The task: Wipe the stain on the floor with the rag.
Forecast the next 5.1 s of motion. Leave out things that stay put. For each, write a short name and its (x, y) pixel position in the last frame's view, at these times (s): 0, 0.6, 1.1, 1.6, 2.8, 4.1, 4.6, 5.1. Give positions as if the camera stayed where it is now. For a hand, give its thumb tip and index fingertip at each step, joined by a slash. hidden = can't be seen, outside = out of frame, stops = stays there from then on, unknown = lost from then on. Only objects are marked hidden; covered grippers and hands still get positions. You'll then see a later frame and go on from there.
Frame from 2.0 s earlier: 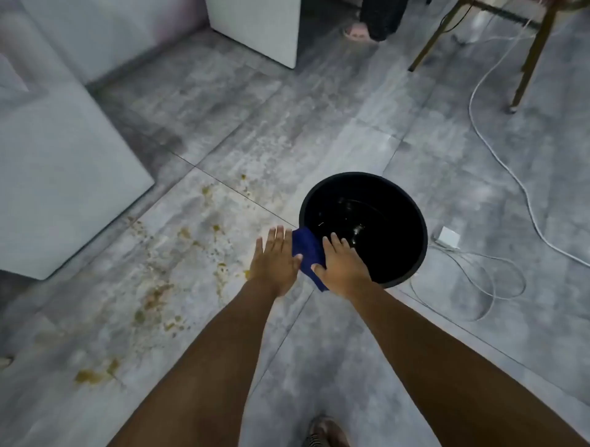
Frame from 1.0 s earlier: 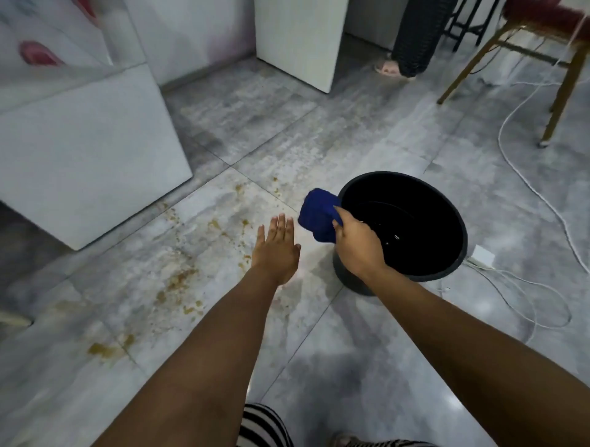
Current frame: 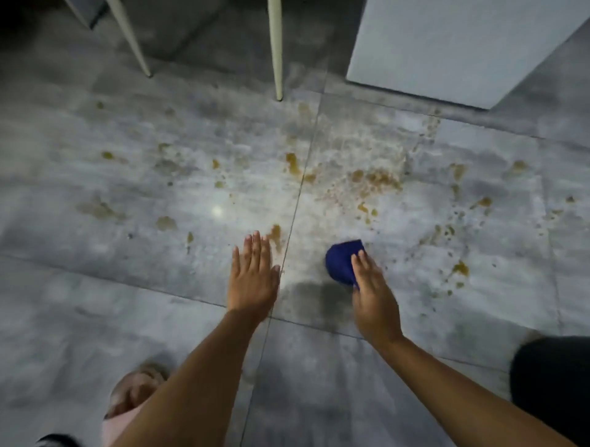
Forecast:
blue rag: (348, 265) (332, 302) (343, 297) (331, 298) (368, 279) (455, 317) (465, 299) (465, 251)
left hand: (277, 265)/(261, 237) (277, 303)/(268, 276) (274, 305)/(266, 276) (288, 310)/(280, 281) (326, 289)/(321, 261) (366, 275)/(361, 249) (375, 274)/(372, 247) (376, 271)/(372, 243)
right hand: (356, 285)/(355, 257) (319, 321)/(314, 298) (328, 310)/(325, 286) (314, 317)/(311, 292) (350, 278)/(352, 260) (435, 312)/(446, 297) (445, 290)/(461, 277) (449, 246)/(459, 231)

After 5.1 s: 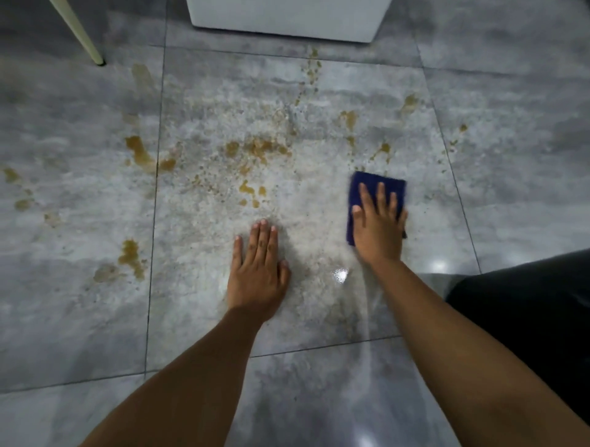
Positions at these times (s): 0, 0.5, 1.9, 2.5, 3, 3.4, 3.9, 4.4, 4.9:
blue rag: (376, 210) (386, 216) (375, 233) (398, 163) (409, 174) (422, 186) (424, 180) (451, 153) (458, 131)
left hand: (281, 261)/(270, 228) (280, 261)/(268, 228) (325, 222)/(316, 189) (334, 210)/(321, 177) (334, 211)/(320, 177) (334, 214)/(319, 185) (342, 208)/(335, 183) (363, 173)/(348, 144) (361, 175)/(346, 146)
right hand: (359, 209)/(367, 188) (368, 212)/(378, 192) (360, 227)/(364, 204) (381, 158)/(389, 142) (395, 166)/(406, 153) (406, 179)/(418, 164) (412, 171)/(424, 156) (438, 143)/(452, 135) (446, 124)/(458, 114)

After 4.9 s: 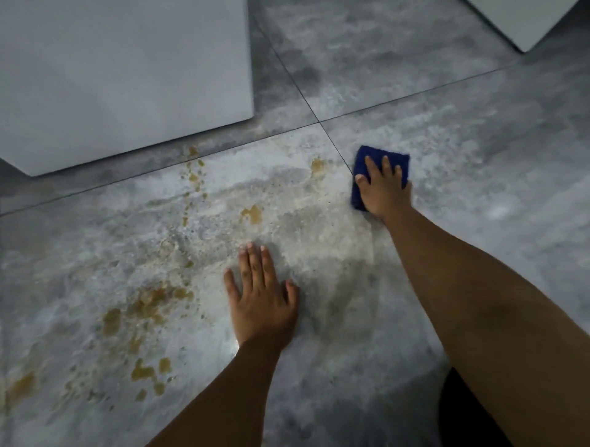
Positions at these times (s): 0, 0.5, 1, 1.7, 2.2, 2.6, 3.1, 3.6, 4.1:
blue rag: (380, 179) (307, 171) (317, 187) (411, 244) (371, 308) (343, 297) (298, 253) (339, 267) (351, 412)
left hand: (286, 281)/(259, 250) (288, 278)/(259, 249) (286, 275)/(258, 244) (286, 276)/(258, 243) (257, 336)/(233, 304) (255, 343)/(229, 307) stops
right hand: (363, 177)/(373, 160) (289, 175)/(289, 154) (298, 189)/(303, 167) (391, 232)/(411, 221) (345, 302)/(365, 277) (316, 297)/(325, 265) (278, 261)/(271, 233) (317, 270)/(329, 243) (322, 408)/(338, 366)

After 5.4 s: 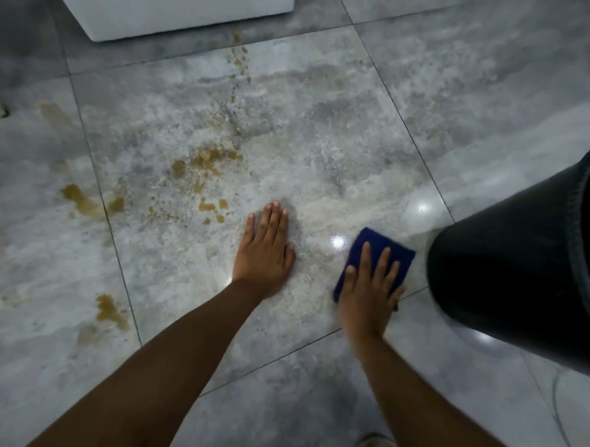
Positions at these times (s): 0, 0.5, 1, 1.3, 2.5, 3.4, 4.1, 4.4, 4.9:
blue rag: (373, 270) (372, 287) (339, 285) (371, 246) (237, 231) (264, 140) (261, 117) (277, 95) (282, 60)
left hand: (289, 242)/(280, 210) (291, 243)/(280, 210) (290, 243)/(280, 209) (269, 252)/(254, 220) (210, 265)/(182, 239) (221, 257)/(186, 230) (238, 166)/(205, 149) stops
right hand: (349, 269)/(366, 247) (346, 284)/(364, 263) (314, 285)/(327, 258) (345, 250)/(358, 226) (225, 247)/(207, 227) (245, 151)/(243, 128) (242, 122)/(233, 101) (260, 99)/(255, 78) (264, 66)/(271, 47)

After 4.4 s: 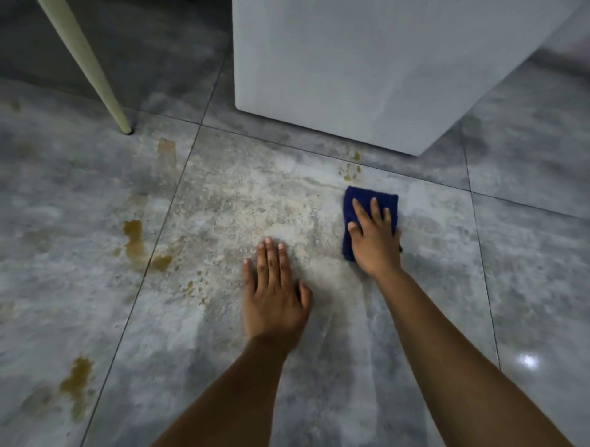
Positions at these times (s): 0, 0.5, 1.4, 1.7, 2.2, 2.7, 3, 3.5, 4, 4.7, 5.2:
blue rag: (371, 225) (391, 194) (404, 323) (356, 416) outside outside outside outside outside outside outside
left hand: (298, 283)/(276, 248) (297, 280)/(275, 246) (298, 354)/(288, 305) (282, 409)/(284, 358) (275, 415)/(287, 357) outside outside outside outside outside outside
right hand: (352, 221)/(356, 199) (371, 192)/(385, 177) (380, 320)/(402, 298) (329, 407)/(351, 373) outside outside outside outside outside outside outside

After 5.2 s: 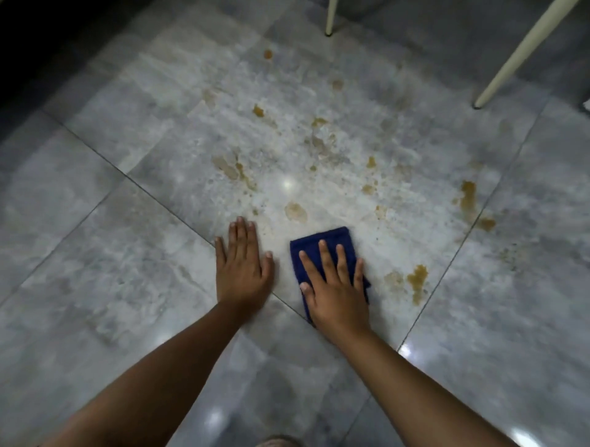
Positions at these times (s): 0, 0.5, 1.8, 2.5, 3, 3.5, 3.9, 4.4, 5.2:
blue rag: (328, 272) (316, 245) (309, 213) (302, 260) (385, 302) (442, 311) (462, 252) (457, 228) (382, 165)
left hand: (267, 252)/(247, 222) (270, 250)/(251, 222) (223, 229)/(201, 208) (217, 235)/(200, 209) (333, 241)/(320, 209) (336, 243)/(324, 212) (348, 225)/(334, 191) (361, 222)/(345, 191) (363, 222)/(345, 190)
right hand: (305, 278)/(307, 249) (293, 251)/(292, 226) (288, 226)/(287, 201) (280, 272)/(277, 246) (362, 300)/(368, 272) (411, 305)/(420, 281) (434, 251)/(444, 229) (431, 222)/(440, 200) (366, 175)/(365, 154)

